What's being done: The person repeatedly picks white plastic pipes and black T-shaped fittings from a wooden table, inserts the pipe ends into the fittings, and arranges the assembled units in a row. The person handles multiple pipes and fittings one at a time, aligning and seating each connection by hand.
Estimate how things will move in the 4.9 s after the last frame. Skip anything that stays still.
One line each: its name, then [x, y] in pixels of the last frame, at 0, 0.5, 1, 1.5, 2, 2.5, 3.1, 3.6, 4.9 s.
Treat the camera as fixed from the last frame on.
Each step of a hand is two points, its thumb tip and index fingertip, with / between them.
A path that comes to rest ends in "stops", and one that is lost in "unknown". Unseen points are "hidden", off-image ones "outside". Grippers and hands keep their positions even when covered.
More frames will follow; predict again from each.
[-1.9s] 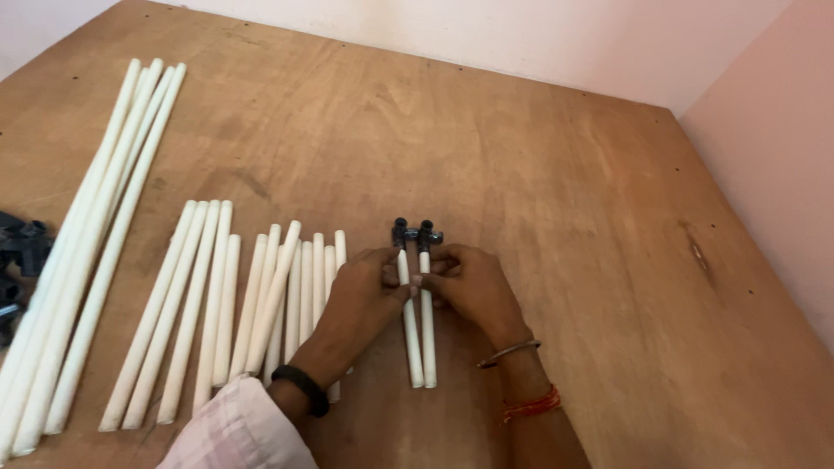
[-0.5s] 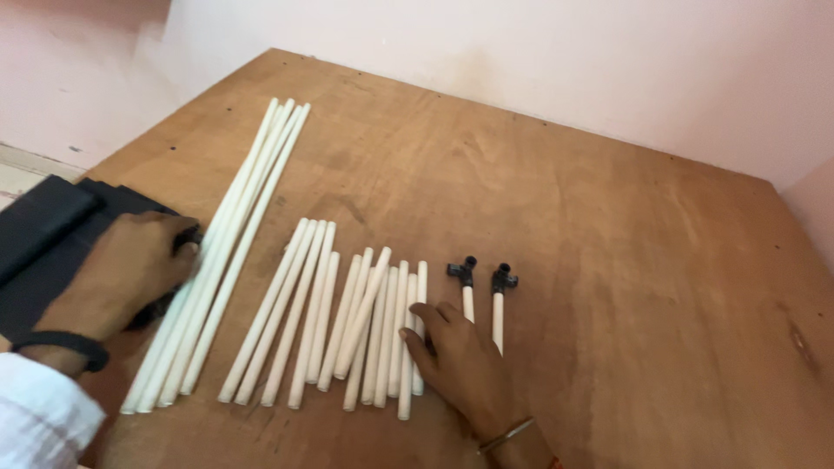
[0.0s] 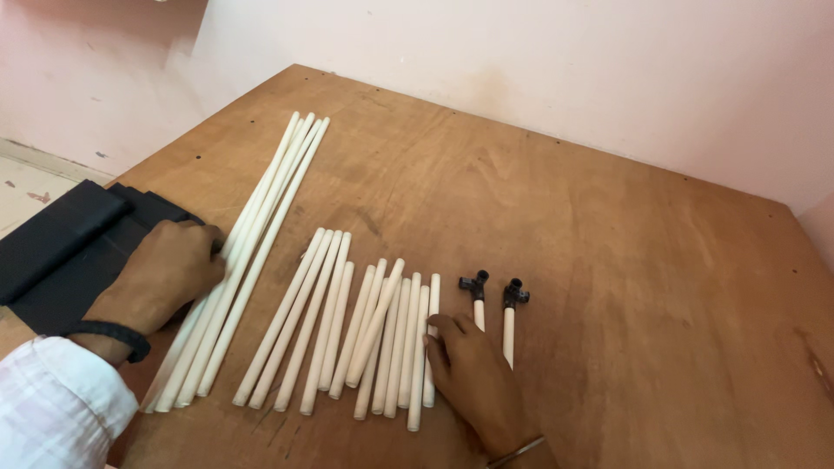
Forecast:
short white pipe: [431, 340] [433, 338] [438, 342] [448, 342] [492, 315] [498, 312] [500, 319] [504, 327] [517, 326]
black plastic pipe fitting: hidden hidden hidden [222, 260] [444, 253] [505, 270] [504, 268] [491, 256] [477, 249]
left hand: [219, 261]/[219, 250] [211, 284]/[229, 253] [204, 278]/[223, 266] [221, 255]/[227, 238] [430, 253]/[435, 228] [495, 277]/[495, 259] [508, 293]/[495, 257] [489, 276]/[483, 253] [479, 267]/[476, 244]
right hand: [426, 336]/[429, 320] [426, 344]/[429, 319] [432, 357]/[438, 327] [439, 354]/[444, 340] [488, 334]/[493, 294] [492, 329]/[495, 293] [499, 342]/[496, 296] [499, 354]/[489, 315] [512, 313]/[502, 302]

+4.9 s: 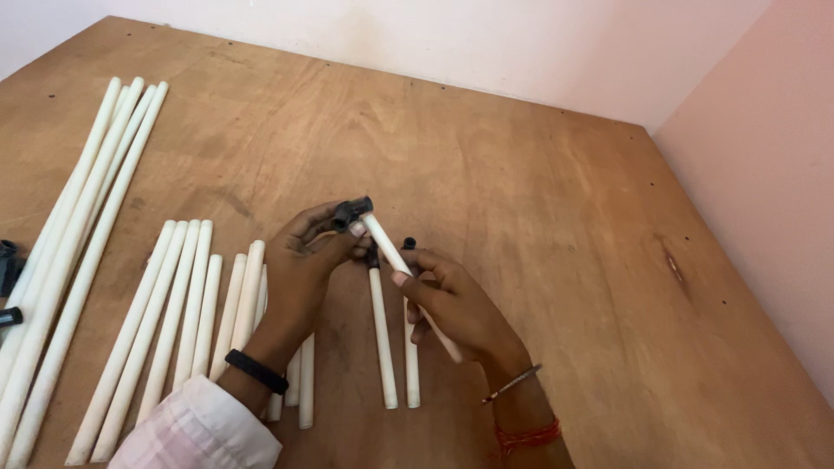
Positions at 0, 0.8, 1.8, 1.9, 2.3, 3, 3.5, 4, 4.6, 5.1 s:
short white pipe: [410, 285] [405, 300] [399, 304] [400, 302] [392, 307] [390, 313] [441, 315] [444, 332] [428, 336] [421, 336]
black plastic pipe fitting: [351, 212] [342, 208] [355, 210] [351, 208] [351, 210] [371, 211] [441, 234] [439, 252] [429, 255] [425, 253]
left hand: [355, 232]/[349, 207] [349, 222]/[358, 221] [356, 226]/[368, 226] [353, 225]/[367, 227] [349, 226]/[368, 226] [354, 229]/[367, 224] [380, 277]/[369, 264] [383, 284]/[371, 263] [389, 292]/[379, 267] [393, 290]/[380, 267]
right hand: [397, 275]/[389, 265] [384, 290]/[377, 272] [377, 280]/[375, 274] [378, 273]/[378, 273] [374, 273]/[369, 273] [372, 279]/[375, 275] [427, 279]/[433, 279] [428, 302]/[439, 290] [417, 310]/[430, 288] [412, 309]/[423, 288]

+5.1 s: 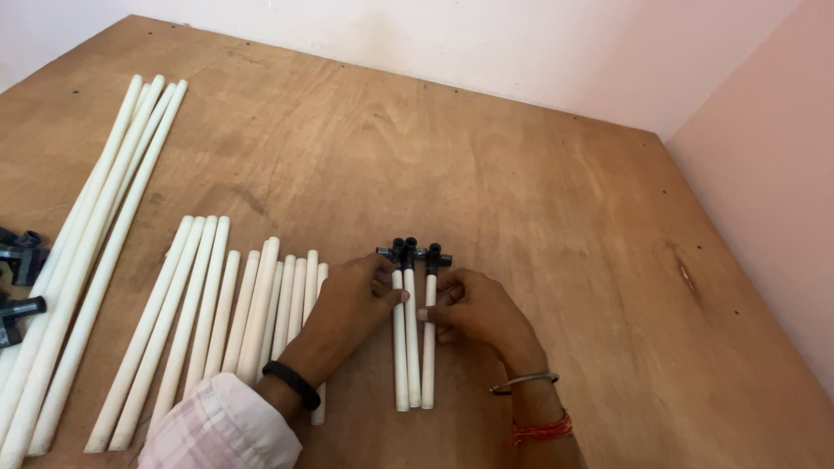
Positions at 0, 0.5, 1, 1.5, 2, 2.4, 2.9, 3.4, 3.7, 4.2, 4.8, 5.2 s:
white pipe with black fitting attached: [399, 328] [388, 326] [374, 283] [392, 287] [379, 286] [370, 292] [377, 319] [364, 327] [375, 336] [390, 324] stops
left hand: [403, 294]/[390, 270] [395, 294]/[385, 265] [395, 266]/[390, 225] [379, 235]/[411, 236] [399, 239]/[407, 229] [384, 242]/[383, 217] [398, 272]/[377, 263] [388, 275]/[380, 256] [389, 282]/[377, 261] [386, 286]/[377, 247] [390, 291]/[382, 254] [390, 293]/[382, 255]

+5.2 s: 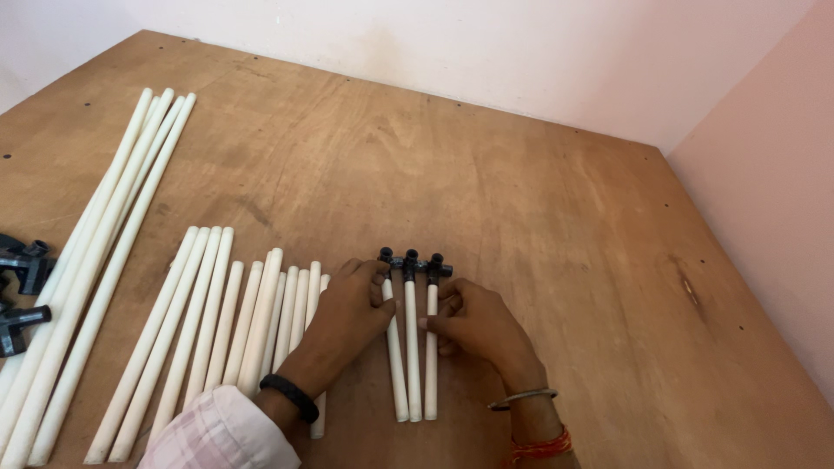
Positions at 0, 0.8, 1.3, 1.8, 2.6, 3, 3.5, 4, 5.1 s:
white pipe with black fitting attached: [392, 337] [392, 338] [392, 338] [389, 318] stops
left hand: [391, 304]/[384, 267] [391, 306]/[385, 274] [434, 362]/[426, 320] [410, 440]/[431, 395] [415, 428]/[436, 392] [414, 429]/[433, 393] [409, 431]/[439, 390] [408, 434]/[431, 396] [430, 395]/[428, 359]
right hand: [424, 321]/[435, 300] [421, 321]/[433, 300] [427, 313]/[438, 296] [421, 308]/[433, 299] [420, 306]/[435, 296] [423, 312]/[437, 296] [426, 314]/[437, 298] [424, 314]/[434, 297] [426, 287]/[444, 296]

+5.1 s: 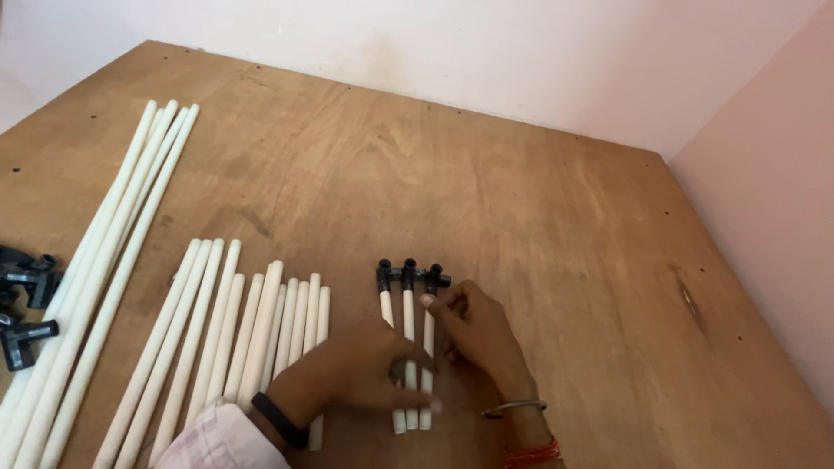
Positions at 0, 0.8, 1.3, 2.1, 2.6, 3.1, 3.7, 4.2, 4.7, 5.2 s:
short white pipe: [323, 328] [323, 328] [323, 328] [323, 328] [323, 328] [323, 328] [326, 377] [301, 394] [282, 402] [290, 389]
left hand: [430, 411]/[429, 373] [386, 286]/[356, 223] [389, 307]/[365, 248] [380, 295]/[353, 244] [348, 300]/[340, 275] [201, 334]/[190, 321] [298, 362]/[300, 339] [132, 325]/[129, 305] [3, 330]/[9, 327] [29, 374]/[20, 348]
right hand: [426, 300]/[444, 309] [414, 289]/[439, 228] [401, 309]/[413, 256] [382, 332]/[387, 279] [376, 328]/[386, 275] [331, 354]/[333, 327] [311, 368]/[331, 332] [302, 376]/[330, 337] [292, 381]/[321, 342] [299, 369]/[331, 332]

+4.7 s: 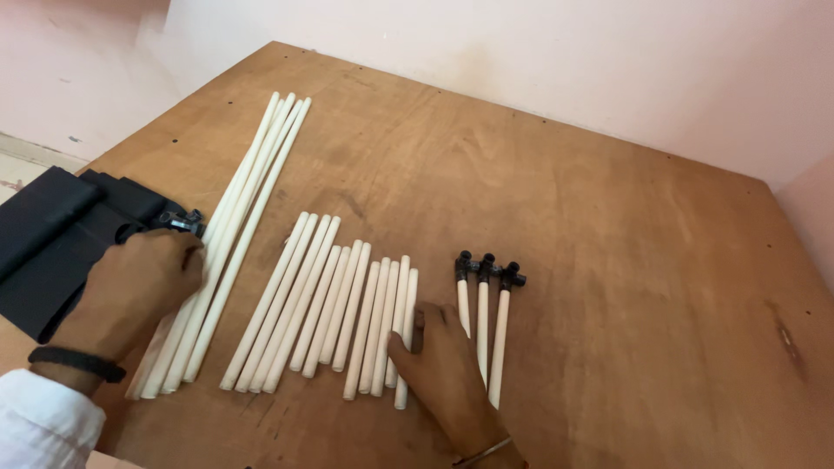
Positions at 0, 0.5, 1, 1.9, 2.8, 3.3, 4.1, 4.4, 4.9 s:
short white pipe: [407, 339] [413, 331] [430, 325] [485, 328] [512, 325] [506, 326] [513, 337] stops
black plastic pipe fitting: hidden hidden [183, 280] [458, 232] [469, 251] [474, 257] [456, 241] [459, 242] [469, 249]
left hand: [194, 256]/[194, 255] [201, 293]/[196, 273] [174, 293]/[192, 274] [458, 237]/[452, 216] [465, 264]/[468, 232] [468, 275]/[470, 233] [451, 257]/[449, 225] [451, 251]/[457, 233] [456, 258]/[462, 237]
right hand: [391, 336]/[416, 309] [398, 328]/[425, 302] [415, 320]/[426, 294] [468, 316]/[471, 277] [492, 300]/[498, 266] [489, 302]/[492, 273] [487, 327]/[487, 264] [483, 329]/[479, 263] [480, 328]/[479, 267]

